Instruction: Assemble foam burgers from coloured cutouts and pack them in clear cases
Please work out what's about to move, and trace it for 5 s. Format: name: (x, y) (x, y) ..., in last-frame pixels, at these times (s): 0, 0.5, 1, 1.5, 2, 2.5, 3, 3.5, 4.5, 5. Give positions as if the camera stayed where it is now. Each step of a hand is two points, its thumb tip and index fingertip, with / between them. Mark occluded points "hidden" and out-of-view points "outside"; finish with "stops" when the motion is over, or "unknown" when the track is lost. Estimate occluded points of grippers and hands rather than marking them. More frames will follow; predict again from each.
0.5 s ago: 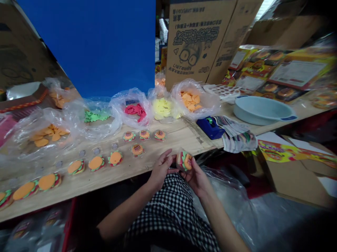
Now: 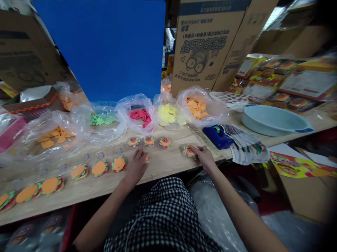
foam burger in clear case: (190, 150) (187, 141) stops
foam burger in clear case: (144, 158) (167, 152) (166, 151) (170, 150) stops
foam burger in clear case: (119, 165) (119, 165) (119, 165) (121, 170) (142, 162) (145, 162) (147, 162) (147, 163) (159, 176) (159, 174)
left hand: (146, 164)/(148, 154) (167, 156)/(170, 148) (146, 145)/(148, 142) (114, 150)/(116, 149) (128, 153)/(130, 151) (140, 162)/(143, 158) (143, 161)/(144, 157) (150, 167)/(144, 155) (165, 190)/(165, 168) (164, 188)/(165, 167)
right hand: (191, 146)/(193, 148) (191, 135)/(196, 135) (163, 159)/(160, 155) (141, 178)/(141, 181) (148, 172)/(159, 159) (143, 167)/(149, 155) (144, 169)/(153, 154) (153, 159)/(155, 163) (155, 165)/(160, 171) (158, 165)/(163, 172)

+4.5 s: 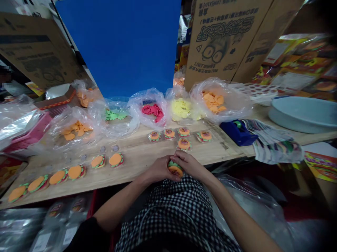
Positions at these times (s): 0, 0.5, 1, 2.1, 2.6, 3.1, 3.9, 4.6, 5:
foam burger in clear case: (175, 168) (174, 166) (170, 152) (173, 151) (176, 156) (182, 167) (191, 222) (191, 223) (189, 221)
left hand: (181, 182)/(181, 161) (181, 180)/(180, 160) (173, 152)/(172, 149) (176, 153)/(176, 149) (181, 158)/(179, 151) (186, 168)/(179, 160) (193, 210)/(196, 211) (194, 207)/(197, 213) (191, 205)/(191, 211)
right hand: (171, 157)/(176, 163) (174, 157)/(179, 165) (180, 153)/(181, 160) (184, 151)/(185, 158) (189, 151)/(189, 157) (194, 167)/(194, 172) (196, 214)/(199, 220) (194, 215)/(196, 219) (193, 211)/(197, 220)

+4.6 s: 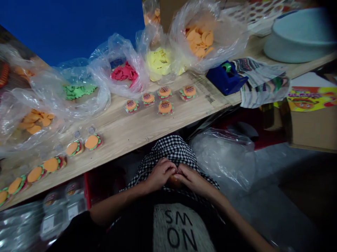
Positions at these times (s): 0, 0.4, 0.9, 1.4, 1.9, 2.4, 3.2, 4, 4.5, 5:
foam burger in clear case: (175, 180) (173, 179) (180, 176) (180, 179) (180, 181) (179, 178) (157, 130) (149, 116) (146, 112) (141, 116)
left hand: (175, 169)/(178, 173) (173, 167)/(174, 172) (174, 169)/(176, 168) (182, 172)/(183, 172) (182, 174)/(183, 176) (183, 174)/(183, 171) (159, 130)/(162, 126) (148, 116)/(150, 113) (147, 111)/(148, 108) (140, 117)/(142, 114)
right hand: (176, 175)/(178, 178) (175, 172)/(179, 177) (181, 169)/(186, 171) (182, 172)/(187, 175) (183, 176)/(186, 181) (186, 170)/(190, 176) (246, 66)/(243, 71) (240, 80)/(241, 87) (170, 107)/(174, 99) (151, 117)/(158, 113)

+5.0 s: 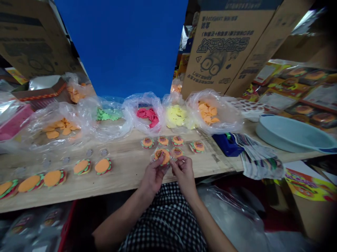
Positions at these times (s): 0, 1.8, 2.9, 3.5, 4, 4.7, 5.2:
foam burger in clear case: (162, 157) hidden (135, 150) stops
foam burger in clear case: (103, 166) (103, 166) (103, 166) (129, 173) (135, 175) (139, 180) (146, 187)
blue tape dispenser: (227, 144) (232, 145) (197, 160) stops
right hand: (173, 162)/(178, 159) (236, 149)/(255, 149) (193, 175)/(205, 169) (144, 195)/(150, 177) (137, 187)/(148, 169) (148, 176)/(148, 181) (153, 181)/(156, 188)

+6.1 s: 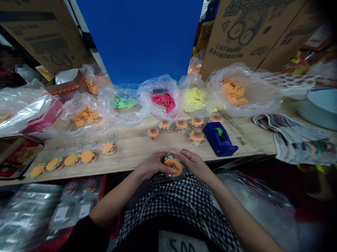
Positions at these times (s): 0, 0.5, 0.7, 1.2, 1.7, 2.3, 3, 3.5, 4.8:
foam burger in clear case: (173, 167) (172, 156) (169, 151) (170, 149) (173, 145) (179, 146) (189, 205) (186, 208) (175, 163)
left hand: (177, 172)/(178, 161) (175, 158)/(176, 152) (173, 151)/(172, 145) (173, 148)/(170, 143) (175, 142)/(174, 142) (178, 150)/(175, 143) (193, 213)/(193, 198) (192, 200)/(194, 200) (179, 164)/(179, 157)
right hand: (178, 155)/(182, 163) (183, 150)/(185, 159) (181, 152)/(183, 161) (182, 150)/(181, 158) (181, 150)/(180, 155) (188, 154)/(189, 161) (199, 201)/(200, 207) (193, 203)/(195, 211) (229, 140)/(233, 144)

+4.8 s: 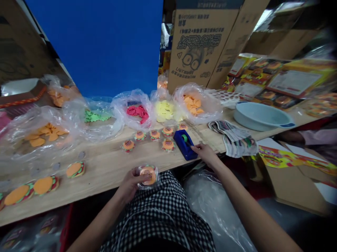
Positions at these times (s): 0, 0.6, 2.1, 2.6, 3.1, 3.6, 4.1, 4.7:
foam burger in clear case: (147, 176) (144, 165) (138, 159) (143, 160) (145, 153) (143, 151) stops
foam burger in clear case: (76, 170) (76, 170) (76, 170) (76, 170) (76, 170) (94, 174) (114, 175) (116, 173)
left hand: (151, 177)/(151, 168) (145, 164)/(146, 160) (140, 158)/(140, 154) (144, 159)/(147, 157) (80, 153)/(82, 145) (85, 155)/(84, 154) (99, 164)/(101, 158) (110, 169)/(111, 163)
right hand: (192, 146)/(195, 149) (194, 154)/(196, 156) (155, 164)/(155, 167) (152, 161)/(151, 166) (149, 156)/(150, 162) (144, 167)/(147, 169) (117, 180)/(123, 169) (121, 177)/(125, 167)

